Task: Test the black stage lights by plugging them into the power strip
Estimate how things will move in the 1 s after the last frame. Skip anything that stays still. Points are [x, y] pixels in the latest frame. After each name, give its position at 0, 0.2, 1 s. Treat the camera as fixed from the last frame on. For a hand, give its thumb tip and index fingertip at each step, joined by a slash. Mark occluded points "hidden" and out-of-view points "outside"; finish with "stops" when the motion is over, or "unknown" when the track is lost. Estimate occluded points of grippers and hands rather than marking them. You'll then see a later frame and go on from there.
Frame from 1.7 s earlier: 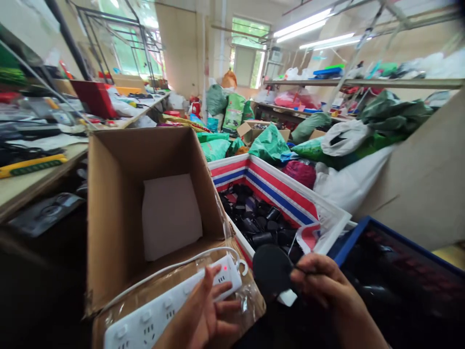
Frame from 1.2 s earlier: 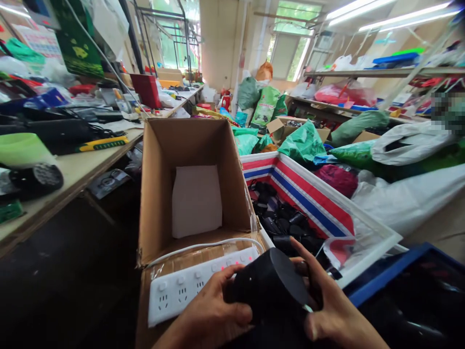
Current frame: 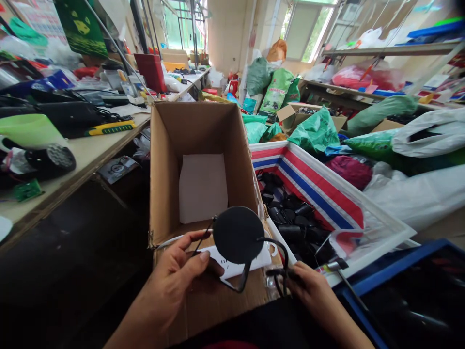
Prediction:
black stage light with bracket and cord: [238, 236] [207, 216] [206, 220]
left hand: [214, 250]/[210, 235] [185, 241]/[182, 225] [186, 239]/[182, 228]
right hand: [282, 273]/[288, 287] [272, 265]/[274, 271] [254, 251]/[256, 251]

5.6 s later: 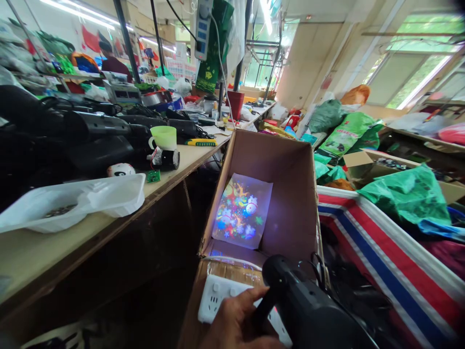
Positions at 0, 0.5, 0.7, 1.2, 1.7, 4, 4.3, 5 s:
black stage light with bracket and cord: [305, 305] [281, 290] [279, 287] [320, 341] outside hidden hidden hidden
black stage light with bracket and cord: hidden hidden hidden hidden hidden [350, 344] outside outside
left hand: outside/[279, 295] [271, 333]/[261, 281] [273, 332]/[265, 282] outside outside unknown

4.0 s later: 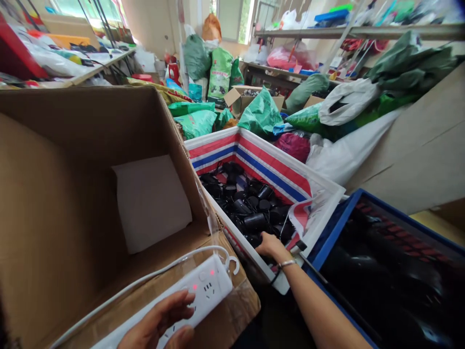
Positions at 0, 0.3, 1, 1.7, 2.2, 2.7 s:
black stage light with bracket and cord: [256, 239] [269, 231] [200, 340] [191, 320] outside [39, 312]
right hand: [256, 244]/[260, 239] [272, 237]/[278, 220] [222, 347]/[218, 264] outside/[238, 333] unknown

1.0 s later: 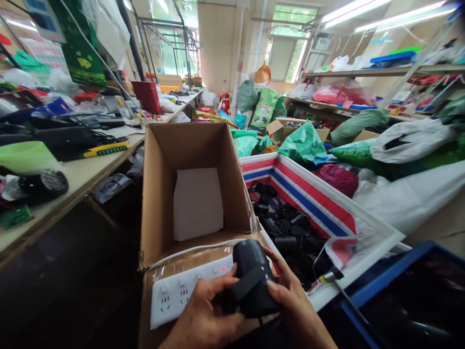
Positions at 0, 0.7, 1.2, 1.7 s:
black stage light with bracket and cord: [253, 278] [242, 273] [261, 285] [180, 228]
left hand: [247, 315]/[250, 288] [232, 299]/[229, 299] [234, 298]/[225, 290] [155, 256]/[138, 257]
right hand: [270, 281]/[261, 247] outside/[270, 308] unknown

